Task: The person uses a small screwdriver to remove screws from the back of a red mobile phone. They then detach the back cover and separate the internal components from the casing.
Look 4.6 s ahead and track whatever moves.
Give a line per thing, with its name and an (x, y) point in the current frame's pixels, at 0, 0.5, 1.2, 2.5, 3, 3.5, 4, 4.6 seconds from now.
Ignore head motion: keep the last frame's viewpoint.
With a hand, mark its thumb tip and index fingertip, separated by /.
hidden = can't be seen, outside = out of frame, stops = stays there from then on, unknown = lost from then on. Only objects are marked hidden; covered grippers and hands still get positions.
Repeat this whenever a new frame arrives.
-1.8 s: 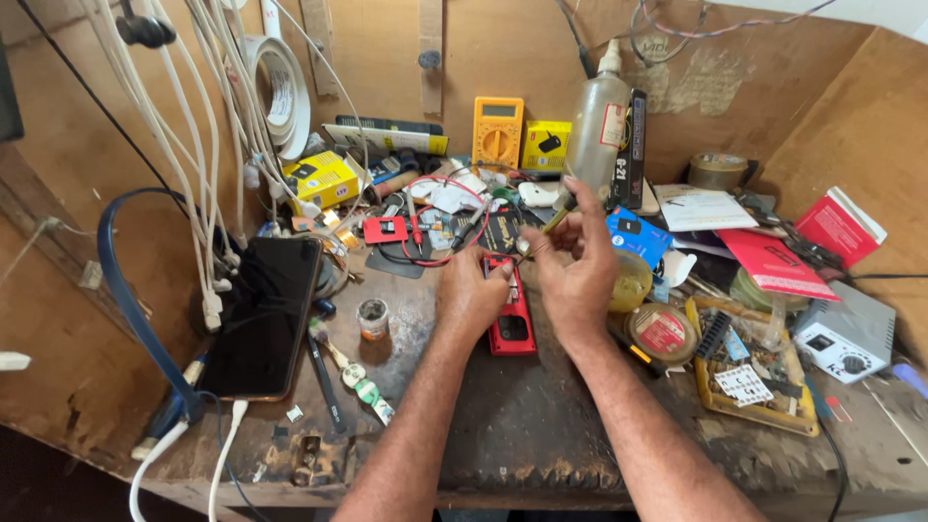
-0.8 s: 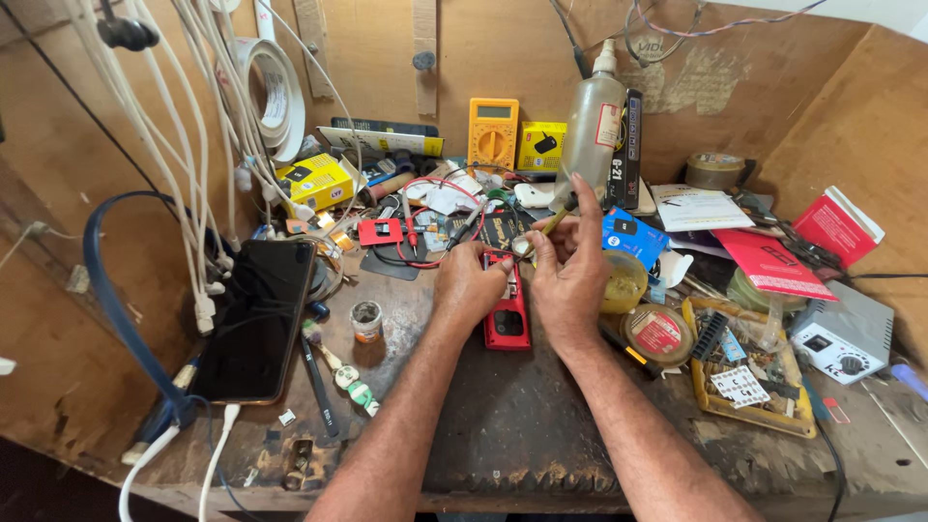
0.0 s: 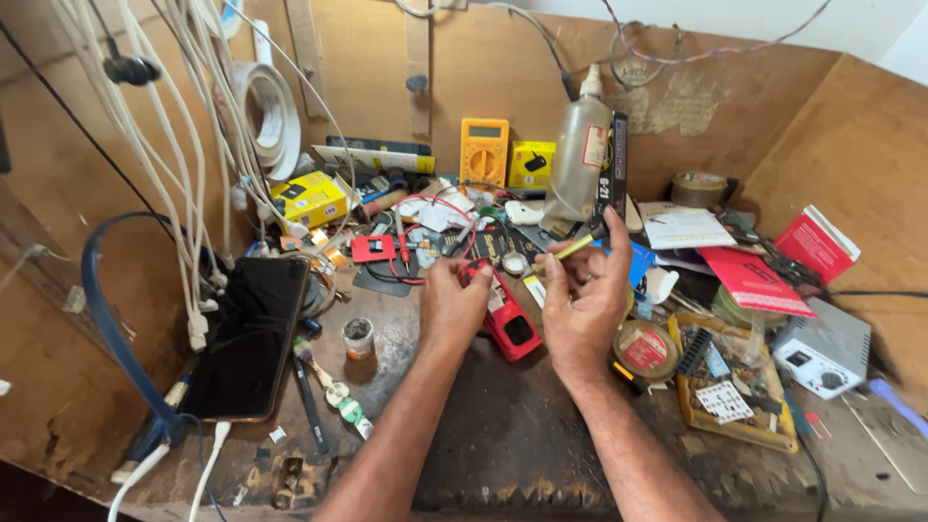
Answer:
red mobile phone: (503, 313) (489, 306) (483, 306) (487, 309) (490, 308) (489, 308) (490, 308) (499, 306)
small yellow screwdriver: (570, 249) (545, 250) (505, 250) (510, 255) (514, 253) (514, 245) (518, 246) (568, 252)
right hand: (548, 261)/(608, 213) (529, 257)/(583, 205) (496, 261)/(523, 213) (500, 250)/(523, 207) (510, 246)/(529, 202) (503, 252)/(527, 204) (500, 252)/(534, 199) (562, 250)/(598, 208)

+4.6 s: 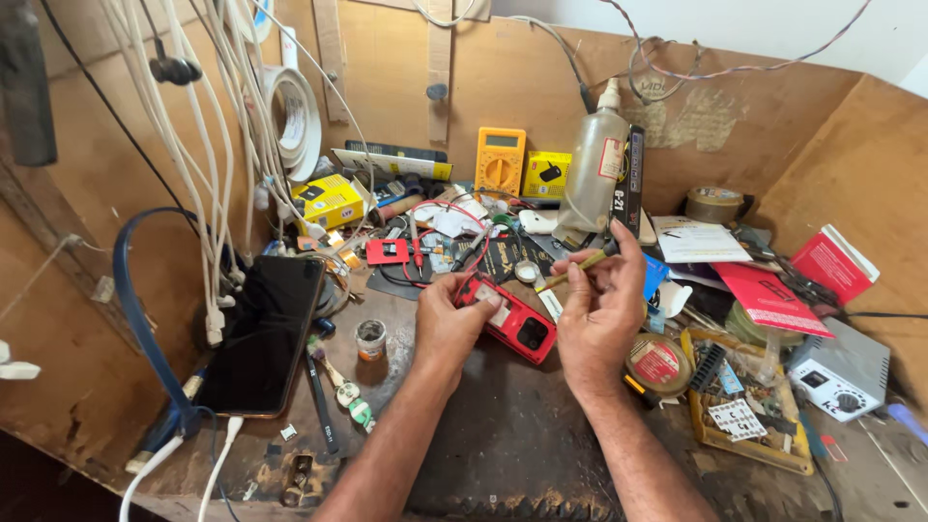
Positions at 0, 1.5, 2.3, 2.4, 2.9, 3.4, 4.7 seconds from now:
red mobile phone: (508, 319) (489, 340) (487, 342) stops
small yellow screwdriver: (579, 267) (563, 251) (526, 259) (524, 260) (521, 260) (523, 262) (516, 265)
left hand: (496, 298)/(484, 281) (510, 311)/(512, 293) (508, 312)/(512, 300) (506, 313)/(510, 300) stops
right hand: (572, 265)/(610, 224) (553, 252)/(592, 212) (518, 258)/(548, 218) (515, 258)/(546, 221) (515, 258)/(542, 211) (512, 261)/(543, 220) (503, 270)/(531, 217)

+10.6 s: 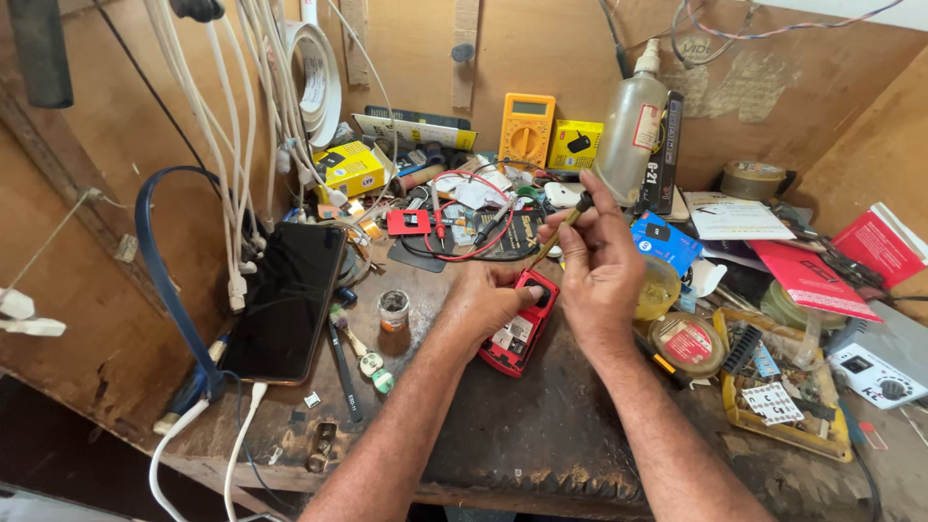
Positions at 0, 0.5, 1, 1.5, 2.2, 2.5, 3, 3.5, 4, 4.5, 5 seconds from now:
red mobile phone: (518, 325) (517, 325) (519, 323) (518, 323) (521, 324) (524, 305) (530, 287) (536, 267) (547, 320) stops
small yellow screwdriver: (564, 228) (558, 223) (561, 231) (568, 227) (600, 229) (628, 232) (641, 231) (630, 232) (624, 237) (628, 230) (594, 222)
left hand: (542, 292)/(541, 288) (542, 291)/(540, 287) (543, 292)/(542, 285) (542, 293)/(537, 293) (539, 295)/(541, 292) (539, 283)/(535, 257) (550, 278)/(553, 286) (543, 250)/(538, 223) (574, 289)/(560, 266) (553, 288)/(540, 257) (546, 289)/(542, 269)
right hand: (553, 226)/(581, 178) (542, 232)/(575, 181) (544, 228)/(576, 180) (558, 226)/(587, 176) (594, 232)/(633, 187) (622, 235)/(663, 192) (635, 233)/(678, 190) (626, 233)/(667, 191) (627, 231)/(669, 191) (624, 228)/(673, 188) (586, 220)/(623, 179)

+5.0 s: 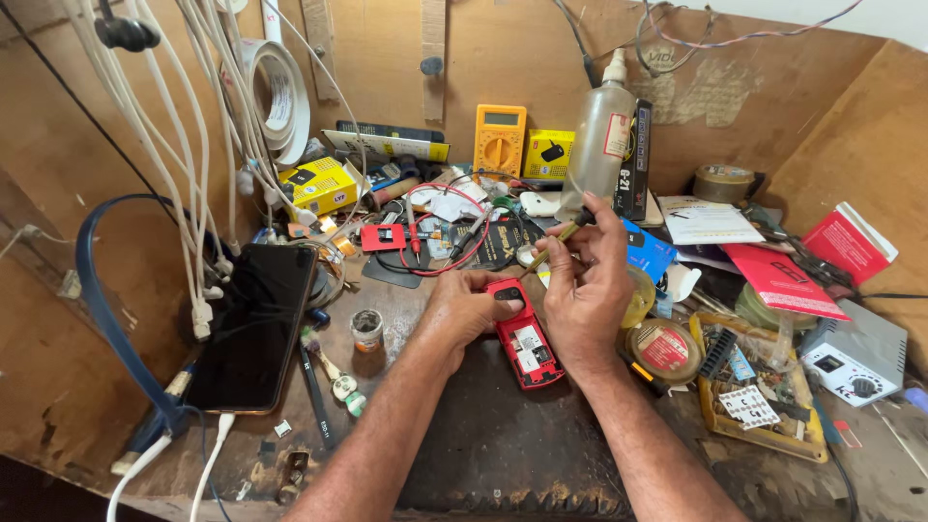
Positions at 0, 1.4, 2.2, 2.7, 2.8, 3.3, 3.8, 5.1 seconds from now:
right hand: (552, 238)/(586, 196) (523, 252)/(553, 195) (529, 242)/(560, 192) (542, 229)/(559, 190) (548, 236)/(565, 192) (534, 237)/(558, 195) (542, 234)/(560, 193) (534, 243)/(566, 188)

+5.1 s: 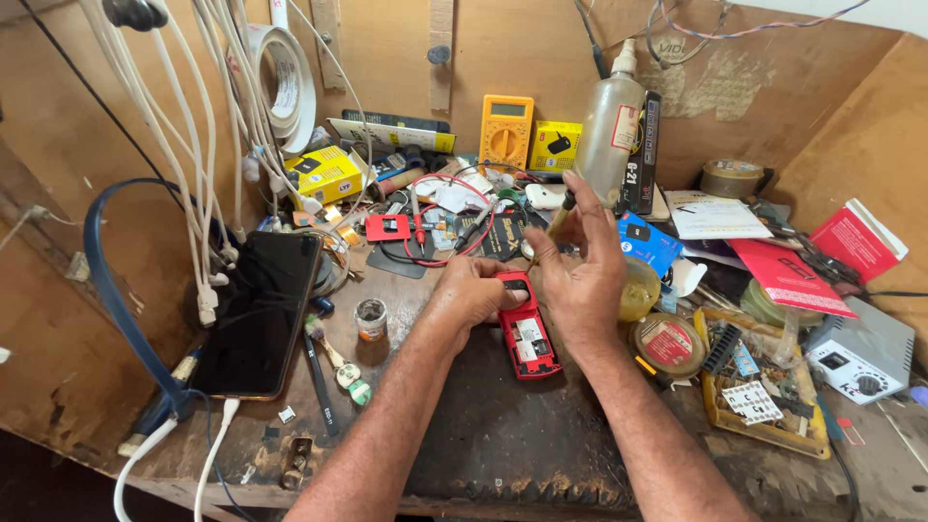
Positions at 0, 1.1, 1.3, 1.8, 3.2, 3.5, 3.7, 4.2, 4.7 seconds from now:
red mobile phone: (525, 328) (508, 289) (514, 279) (509, 269) (498, 262) stops
small yellow screwdriver: (555, 226) (609, 225) (604, 229) (605, 227) (587, 219) (579, 223) (573, 225) (559, 228) (547, 235)
left hand: (523, 296)/(518, 278) (513, 264)/(514, 246) (501, 287)/(516, 269) (490, 290)/(509, 267) (474, 235)/(498, 224) (472, 236)/(496, 221) (473, 237)/(497, 222) (476, 238)/(497, 228) (472, 239)/(492, 231)
right hand: (541, 234)/(574, 179) (602, 224)/(646, 180) (601, 225)/(644, 182) (599, 224)/(642, 181) (580, 220)/(616, 177) (572, 224)/(607, 179) (567, 224)/(603, 180) (546, 232)/(582, 193) (540, 240)/(565, 188)

